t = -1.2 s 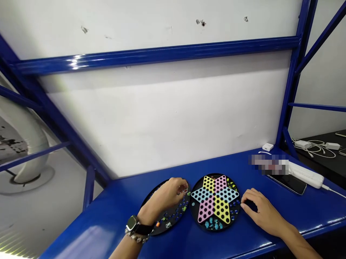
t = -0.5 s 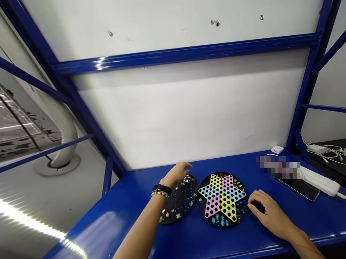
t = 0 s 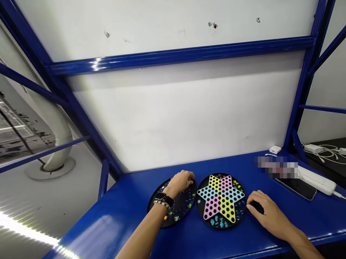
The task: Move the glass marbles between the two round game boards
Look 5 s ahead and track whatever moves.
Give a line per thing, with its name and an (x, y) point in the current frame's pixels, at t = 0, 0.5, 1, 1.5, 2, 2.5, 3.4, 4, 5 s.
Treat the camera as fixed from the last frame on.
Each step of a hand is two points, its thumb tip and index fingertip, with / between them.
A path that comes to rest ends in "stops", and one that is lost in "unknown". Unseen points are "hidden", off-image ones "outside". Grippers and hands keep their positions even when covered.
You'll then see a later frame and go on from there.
dark glass marble: (192, 181) (192, 183) (224, 174) hidden hidden hidden hidden hidden hidden
pale green glass marble: hidden hidden hidden (186, 180) (188, 179) (189, 181) (208, 177) hidden hidden
pale green glass marble: hidden hidden hidden hidden hidden hidden hidden (192, 184) (204, 182)
left hand: (190, 182)/(194, 180) (189, 184)/(192, 185) (224, 174)/(227, 175) (182, 179)/(185, 172) (190, 180)/(189, 178) (189, 180)/(186, 181) (210, 177)/(209, 177) (189, 168)/(190, 168) (205, 183)/(204, 184)

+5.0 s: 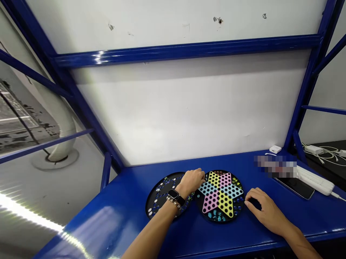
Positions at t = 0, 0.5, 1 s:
left hand: (205, 180)/(204, 181) (180, 193)/(183, 193) (175, 216)/(176, 218)

